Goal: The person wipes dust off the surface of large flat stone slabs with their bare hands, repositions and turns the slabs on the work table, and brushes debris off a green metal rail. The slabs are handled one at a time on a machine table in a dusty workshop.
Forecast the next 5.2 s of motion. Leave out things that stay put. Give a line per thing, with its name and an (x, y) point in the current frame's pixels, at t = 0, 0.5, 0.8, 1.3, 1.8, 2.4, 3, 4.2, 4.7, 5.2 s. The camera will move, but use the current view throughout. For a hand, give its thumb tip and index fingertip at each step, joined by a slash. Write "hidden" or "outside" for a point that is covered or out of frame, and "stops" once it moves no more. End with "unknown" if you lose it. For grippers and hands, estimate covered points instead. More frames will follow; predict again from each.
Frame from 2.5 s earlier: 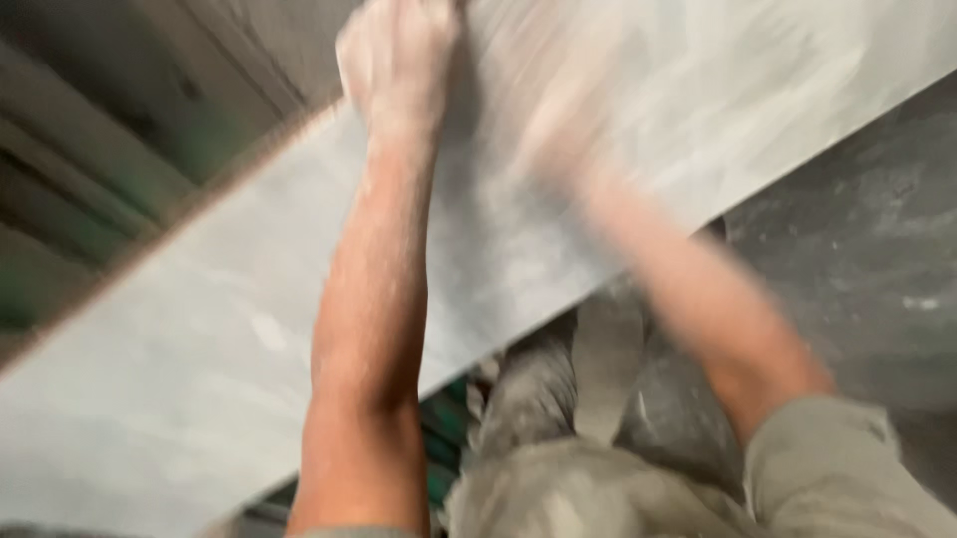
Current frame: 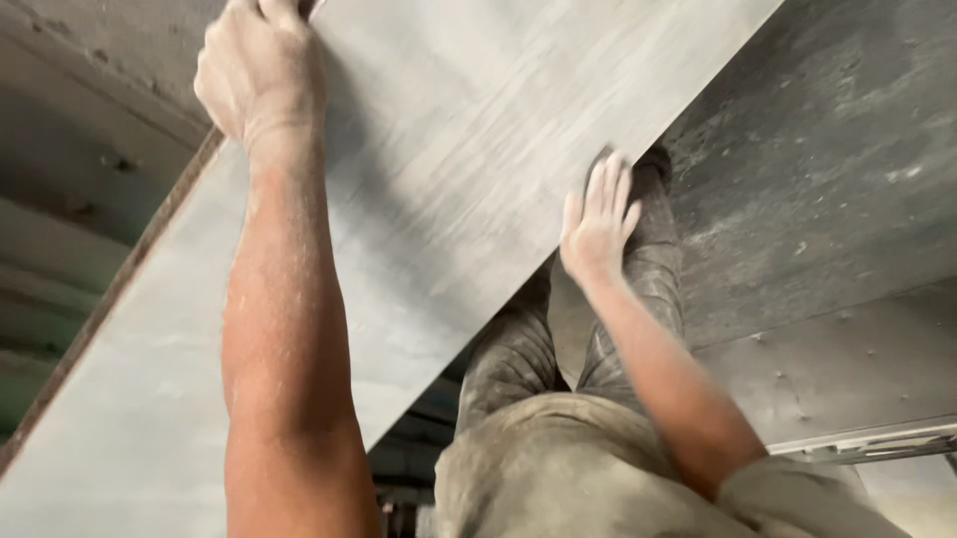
large flat grey panel: (404, 202) (401, 211) (399, 216) (417, 178) (443, 88) outside outside outside outside outside
small dark sandpaper piece: (603, 161) (659, 134) (697, 115) (771, 79) (837, 336) (905, 232) outside hidden hidden hidden
right hand: (586, 171)/(622, 135) (609, 188)/(613, 153) (563, 231)/(570, 210) (787, 57)/(797, 25) (846, 312)/(841, 295) (942, 245)/(917, 207) outside unknown

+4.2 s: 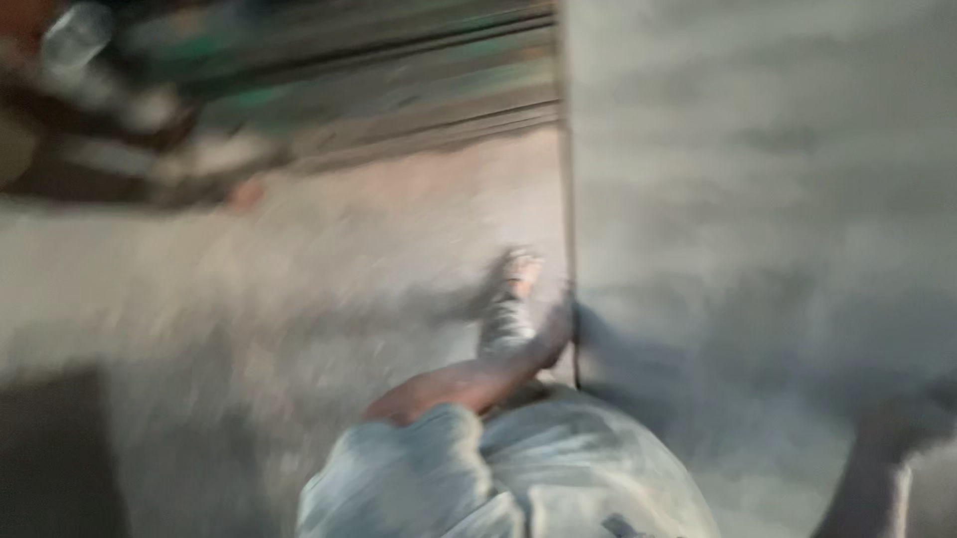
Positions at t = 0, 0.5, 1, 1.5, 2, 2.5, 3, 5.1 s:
large flat grey panel: (763, 254) (634, 228) (615, 236) (608, 232) (574, 198) stops
small dark sandpaper piece: hidden hidden hidden (593, 227) (706, 274) hidden hidden hidden
left hand: (564, 287)/(566, 278) (538, 235)/(543, 244) (546, 204)/(535, 215) (593, 240)/(592, 250) (651, 159)/(654, 139) outside outside outside

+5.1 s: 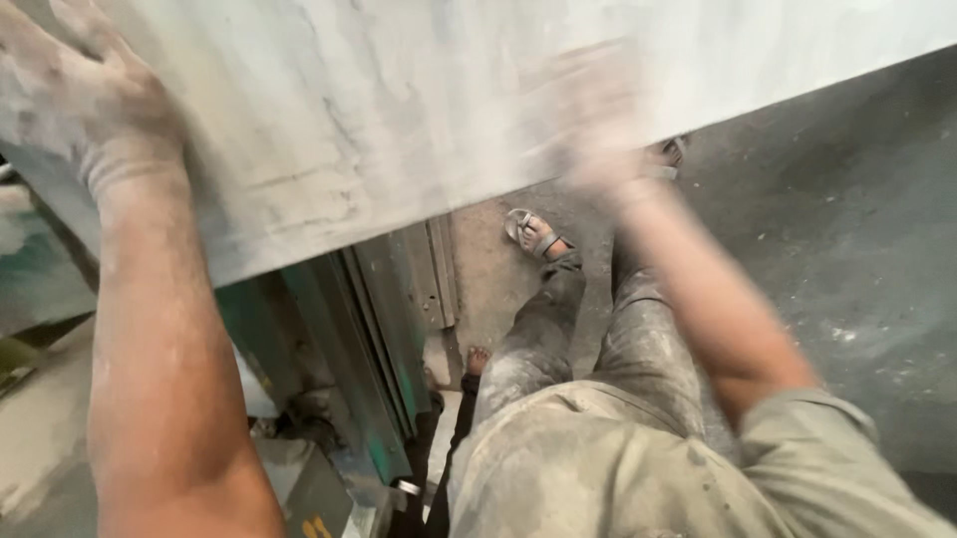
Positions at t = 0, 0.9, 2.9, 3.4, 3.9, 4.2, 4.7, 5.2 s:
small dark sandpaper piece: hidden hidden (543, 164) (599, 164) (617, 149) hidden hidden hidden
left hand: (106, 14)/outside (295, 20)/outside outside outside (305, 10)/outside (301, 2)/outside (288, 3)/outside (602, 1)/outside
right hand: (547, 136)/(548, 78) (592, 50)/outside (517, 94)/(537, 10) (569, 127)/(592, 51) (590, 99)/(623, 14) outside unknown

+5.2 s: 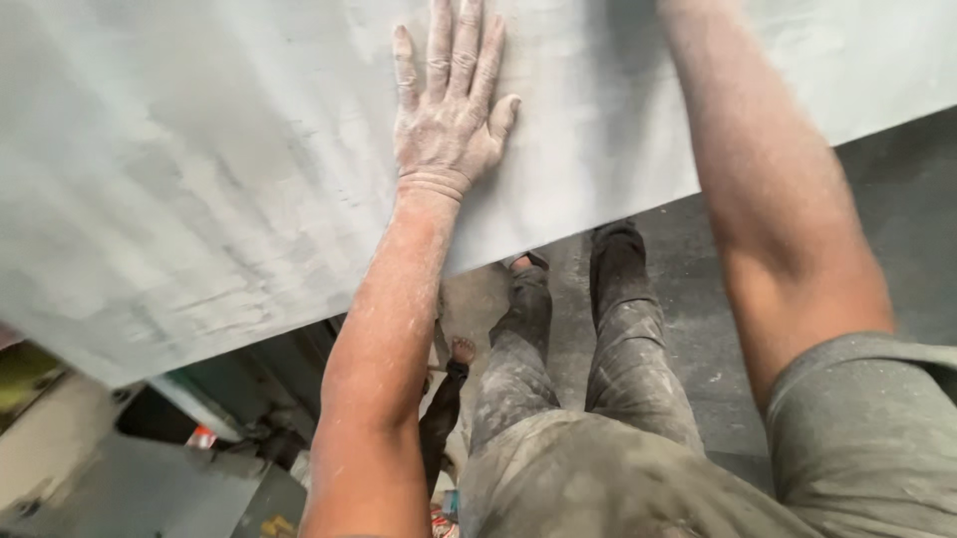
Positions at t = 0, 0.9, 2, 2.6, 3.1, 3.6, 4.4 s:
small dark sandpaper piece: hidden (572, 16) hidden (352, 237) (302, 266) (192, 194) outside
left hand: (512, 93)/(489, 16) (505, 93)/(500, 6) (275, 173)/(188, 102) (143, 200)/(42, 143) (100, 208)/outside (100, 208)/outside (70, 209)/outside
right hand: (582, 25)/outside (550, 48)/outside (368, 59)/outside (339, 245)/(315, 175) (314, 265)/(271, 212) (78, 55)/outside outside

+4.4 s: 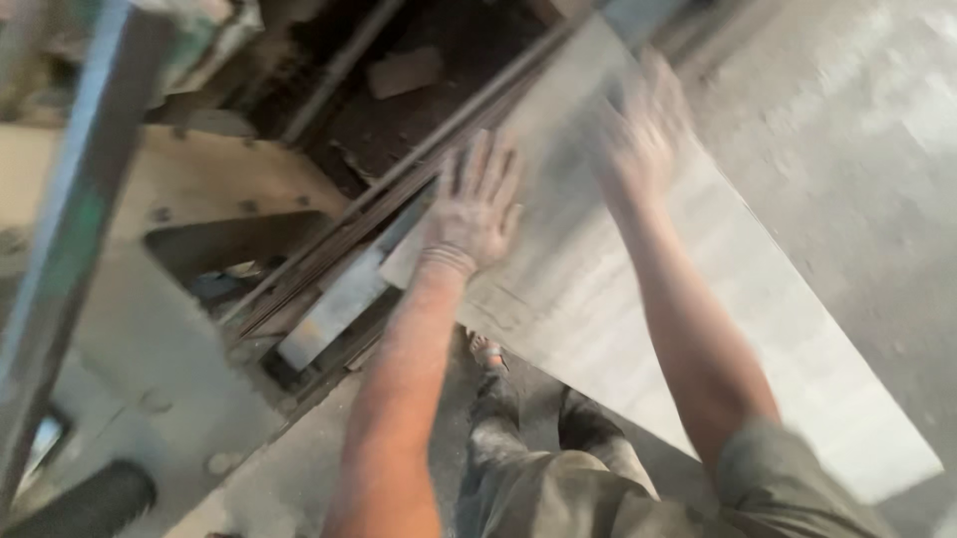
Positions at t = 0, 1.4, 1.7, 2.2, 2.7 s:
small dark sandpaper piece: (618, 105) (651, 144) (519, 151) hidden hidden
left hand: (518, 204)/(513, 144) (549, 194)/(539, 137) (442, 206)/(408, 166) (381, 222)/(378, 216) (368, 231)/(372, 232)
right hand: (627, 114)/(659, 66) (633, 179)/(639, 122) (525, 160)/(510, 109) (546, 139)/(546, 85) (556, 129)/(564, 72)

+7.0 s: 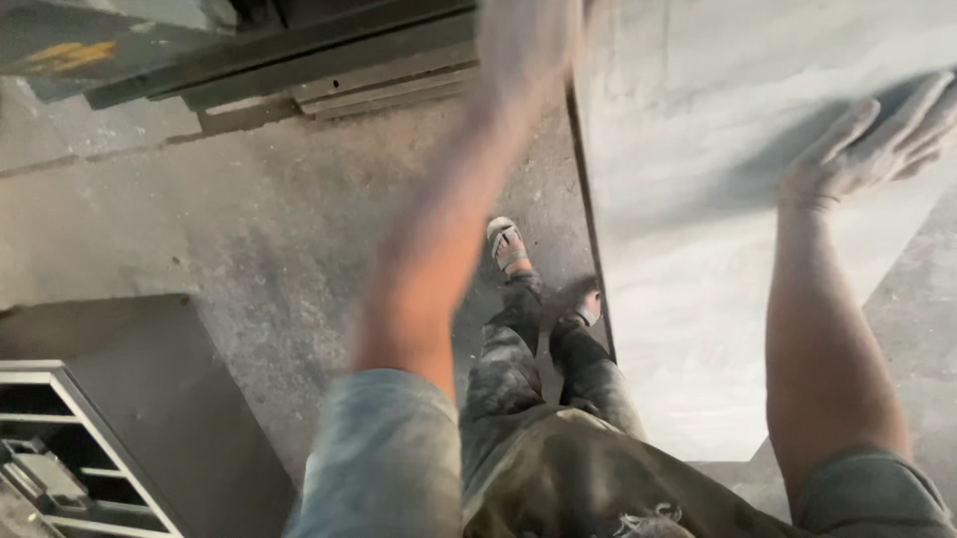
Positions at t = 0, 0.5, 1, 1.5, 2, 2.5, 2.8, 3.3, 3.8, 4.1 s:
large flat grey panel: (733, 194) (733, 194) (733, 194) (733, 194) (738, 158) (733, 156) (725, 130) (730, 151) (715, 143) (704, 127)
small dark sandpaper piece: (894, 108) (898, 99) (889, 96) (916, 92) hidden hidden hidden hidden hidden hidden
right hand: (873, 85)/outside (877, 80)/outside (861, 84)/(942, 42) (900, 89)/outside outside/(929, 132) outside/(919, 135) outside/(928, 128) outside/(942, 124) outside/(925, 142) outside/(922, 144)

